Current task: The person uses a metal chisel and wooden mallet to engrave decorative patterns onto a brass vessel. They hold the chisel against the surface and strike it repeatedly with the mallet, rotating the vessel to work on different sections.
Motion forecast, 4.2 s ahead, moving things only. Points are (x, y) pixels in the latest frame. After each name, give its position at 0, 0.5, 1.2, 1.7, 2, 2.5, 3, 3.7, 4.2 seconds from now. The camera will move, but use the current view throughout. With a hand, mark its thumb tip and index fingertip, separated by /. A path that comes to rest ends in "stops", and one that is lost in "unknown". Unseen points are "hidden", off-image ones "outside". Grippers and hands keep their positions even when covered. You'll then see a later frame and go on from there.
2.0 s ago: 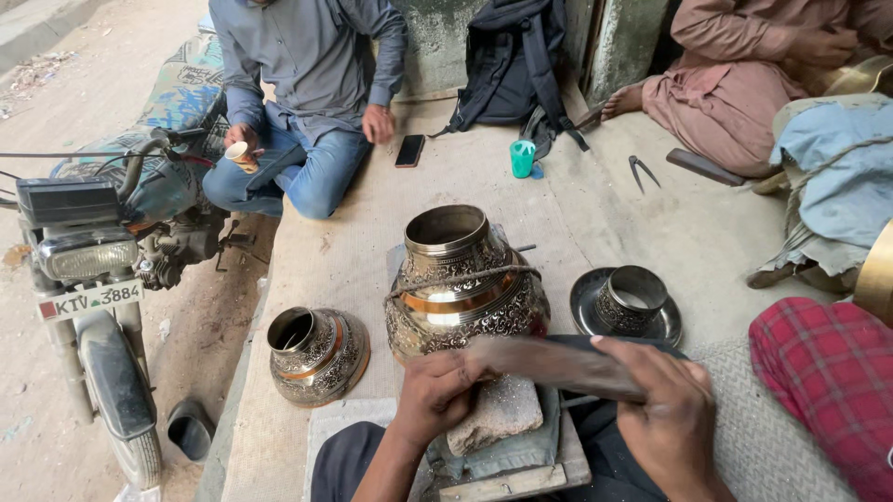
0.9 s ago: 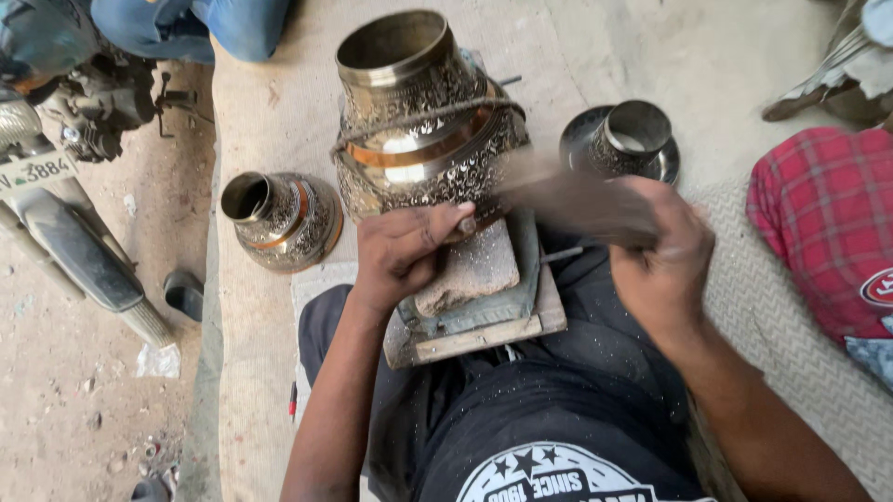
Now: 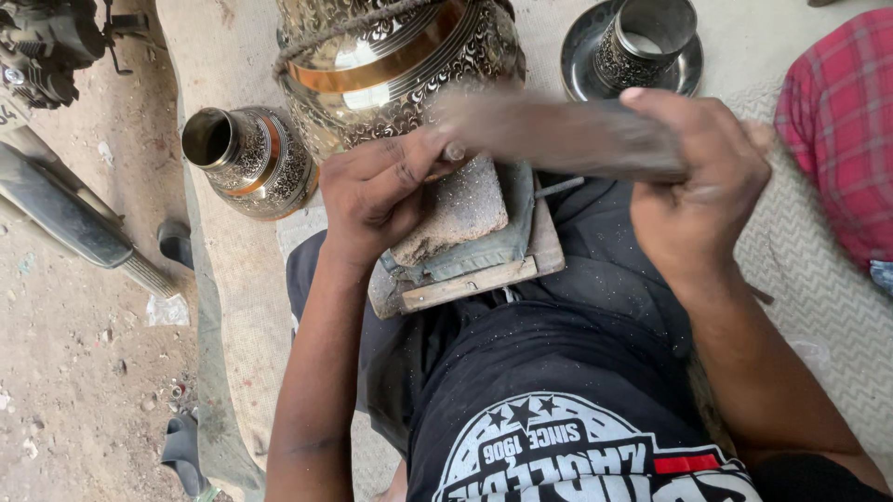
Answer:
wooden mallet stick: (586, 138) (558, 143) (567, 137) (577, 99) (643, 99) (552, 142) (596, 117) (598, 78) (613, 98)
small metal chisel: (453, 151) hidden hidden (460, 129) (459, 135) (460, 134) (460, 134) (477, 121) (477, 131)
left hand: (434, 162)/(450, 137) (424, 157)/(447, 128) (419, 156)/(448, 128) (437, 150)/(455, 108) (432, 148)/(457, 116) (422, 152)/(457, 115) (422, 159)/(459, 117) (456, 146)/(473, 108) (443, 149)/(472, 123)
right hand: (650, 144)/(630, 112) (632, 156)/(610, 105) (623, 159)/(616, 97) (637, 123)/(632, 72) (619, 135)/(645, 87) (631, 166)/(614, 112) (617, 145)/(628, 98) (652, 127)/(658, 68) (632, 146)/(659, 88)

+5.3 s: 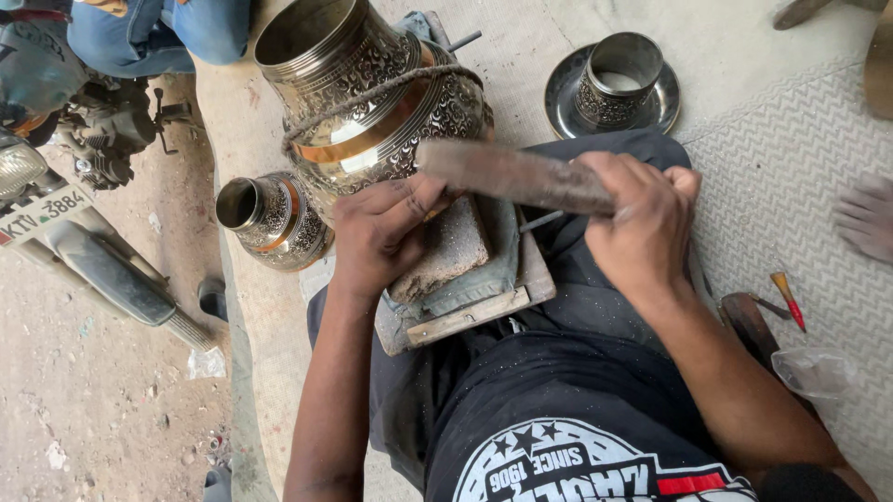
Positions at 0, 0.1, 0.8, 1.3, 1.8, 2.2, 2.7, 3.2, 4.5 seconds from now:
wooden mallet stick: (533, 179) (557, 137) (493, 68) (470, 17) (582, 80) (472, 135) (458, 197) (509, 162) (554, 169)
small metal chisel: (458, 180) (459, 179) (226, 66) (245, 91) (346, 197) (380, 214) (382, 215) (385, 216) (401, 213)
large engraved brass vessel: (377, 105) (377, 105) (377, 105) (371, 104) (386, 125) stops
left hand: (427, 202)/(450, 168) (425, 203)/(449, 164) (238, 46)/(217, 20) (252, 93)/(247, 62) (366, 214)/(334, 176) (375, 221)/(365, 201) (375, 225)/(364, 206) (375, 218)/(374, 206) (393, 214)/(391, 202)
right hand: (602, 191)/(583, 170) (592, 175)/(597, 138) (488, 161)/(500, 137) (473, 70)/(464, 80) (553, 171)/(566, 130) (513, 182)/(505, 140) (535, 187)/(493, 171) (495, 188)/(509, 163) (555, 180)/(538, 153)

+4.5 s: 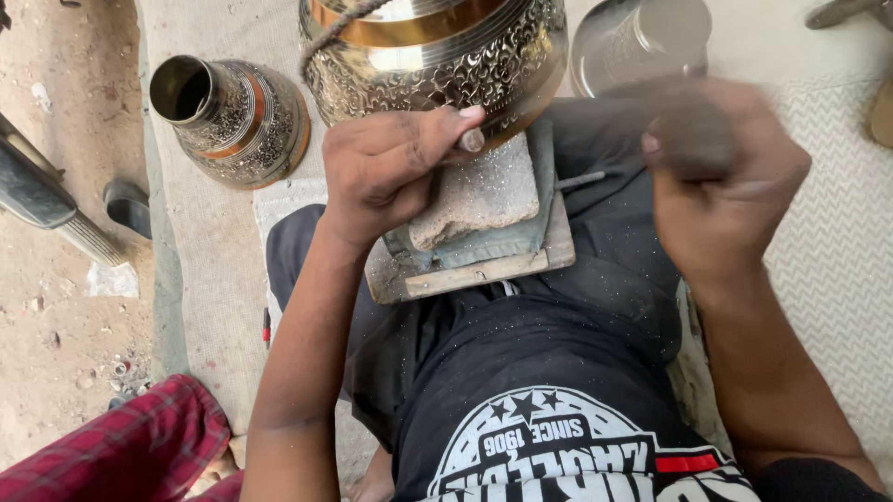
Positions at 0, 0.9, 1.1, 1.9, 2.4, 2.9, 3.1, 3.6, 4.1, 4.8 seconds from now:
wooden mallet stick: (677, 123) (613, 141) (624, 143) (609, 135) (721, 97) (591, 138) (608, 126) (618, 128) (744, 101) (626, 116)
small metal chisel: (472, 141) (470, 143) (472, 142) (484, 140) (491, 139) hidden hidden hidden (516, 129) (523, 127)
left hand: (452, 140)/(472, 123) (444, 146)/(466, 140) (438, 145)/(469, 136) (467, 141)/(488, 118) (459, 148)/(492, 115) (458, 144)/(497, 124) (465, 139)/(496, 117) (478, 138)/(519, 109) (480, 138)/(519, 110) (490, 136)/(523, 118)
right hand: (664, 137)/(671, 98) (660, 144)/(652, 109) (662, 143)/(666, 105) (666, 123)/(663, 98) (661, 146)/(701, 92) (673, 137)/(660, 108) (685, 122)/(670, 99) (704, 109)/(692, 80) (685, 132)/(726, 97) (702, 136)/(702, 104)

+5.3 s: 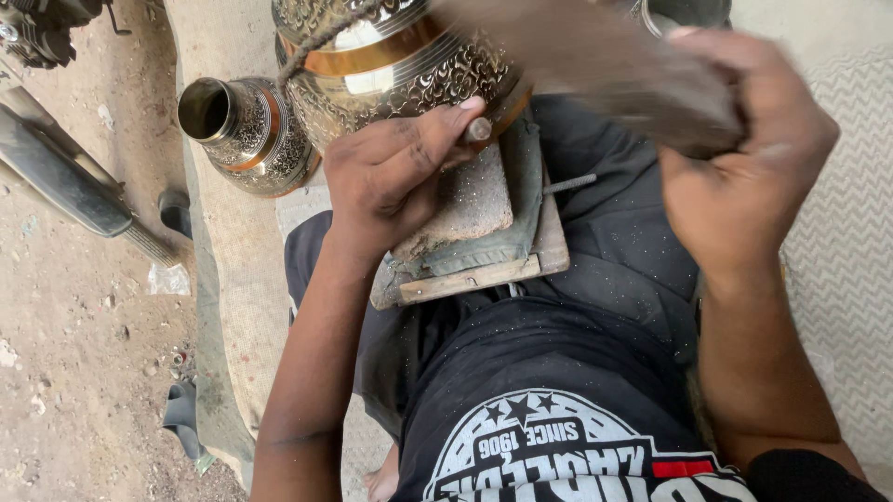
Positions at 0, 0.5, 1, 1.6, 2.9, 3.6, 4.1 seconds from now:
wooden mallet stick: (614, 67) (697, 99) (583, 111) (653, 117) (625, 99) (689, 81) (577, 108)
small metal chisel: (479, 130) (480, 136) (477, 135) (495, 126) (510, 115) (512, 119) hidden
left hand: (457, 144)/(471, 114) (454, 146)/(472, 124) (459, 143)/(475, 123) (469, 144)/(485, 113) (477, 133)/(504, 89) (459, 144)/(503, 97) (451, 152)/(505, 92)
right hand: (653, 109)/(670, 71) (640, 131)/(654, 90) (650, 127)/(644, 97) (652, 120)/(663, 100) (646, 90)/(659, 74) (647, 127)/(671, 82) (654, 140)/(646, 93)

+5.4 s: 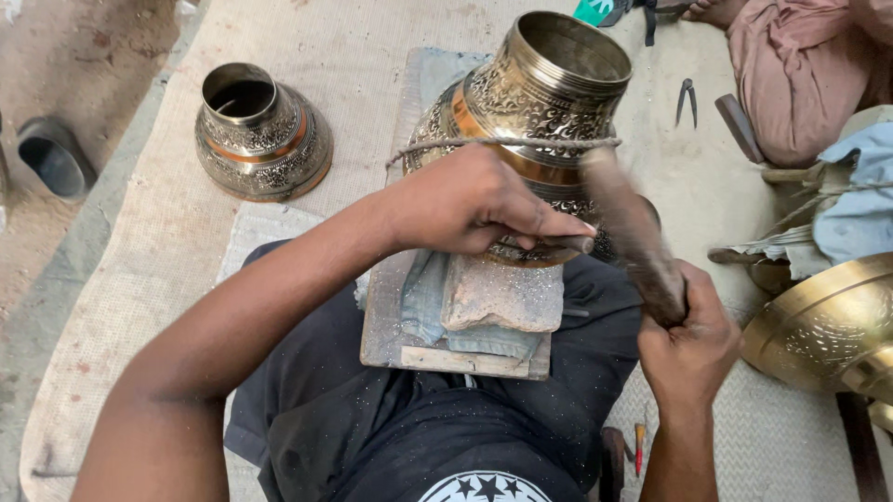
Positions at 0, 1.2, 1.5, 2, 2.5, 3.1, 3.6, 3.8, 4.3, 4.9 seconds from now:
wooden mallet stick: (635, 237) (699, 216) (732, 250) (678, 231) (763, 312) (756, 275) (657, 228) (704, 244) (692, 239) (651, 214)
small metal chisel: (565, 243) (573, 227) (575, 228) (574, 225) (594, 245) (606, 237) (603, 236) (609, 236) (605, 234) (611, 217)
left hand: (505, 229)/(578, 235) (512, 221)/(590, 216) (527, 228)/(592, 214) (529, 224)/(590, 217) (549, 237)/(598, 240) (562, 233)/(627, 226) (557, 239)/(624, 224) (563, 236)/(631, 226) (559, 233)/(623, 226) (540, 234)/(602, 214)
right hand: (654, 299)/(675, 268) (640, 259)/(673, 241) (634, 260)/(670, 250) (629, 259)/(668, 244) (691, 270)/(775, 273) (657, 262)/(705, 250) (647, 255)/(671, 248) (635, 262)/(657, 249) (641, 263)/(670, 251) (683, 245)/(716, 227)

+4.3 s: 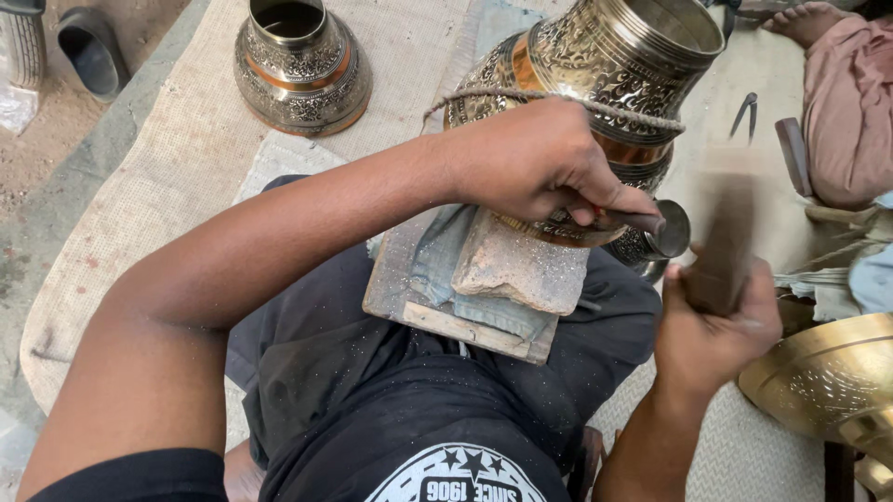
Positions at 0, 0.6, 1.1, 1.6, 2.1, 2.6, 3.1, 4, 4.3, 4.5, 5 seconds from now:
wooden mallet stick: (723, 248) (686, 213) (822, 172) (835, 171) (716, 161) (831, 192) (875, 213) (704, 148) (697, 135) (686, 127) (684, 154)
small metal chisel: (632, 220) (643, 201) (653, 184) (652, 185) (647, 185) (646, 187) (648, 194) (627, 175) (612, 164) (609, 163) hidden
left hand: (582, 211)/(655, 214) (562, 209)/(634, 197) (576, 189)/(662, 170) (593, 197)/(660, 173) (611, 202)/(662, 175) (603, 207)/(656, 178) (567, 198)/(660, 174) (587, 182)/(654, 151) (563, 181)/(630, 137) (560, 178)/(619, 140) (559, 181)/(613, 157)
right hand: (661, 264)/(696, 256) (711, 252)/(754, 238) (775, 212)/(795, 202) (760, 217)/(784, 198) (739, 212)/(751, 192) (725, 216)/(795, 182) (748, 231)/(777, 211) (809, 223)/(804, 170) (830, 171)/(828, 133) (833, 195)/(813, 149) (789, 176)/(799, 152)

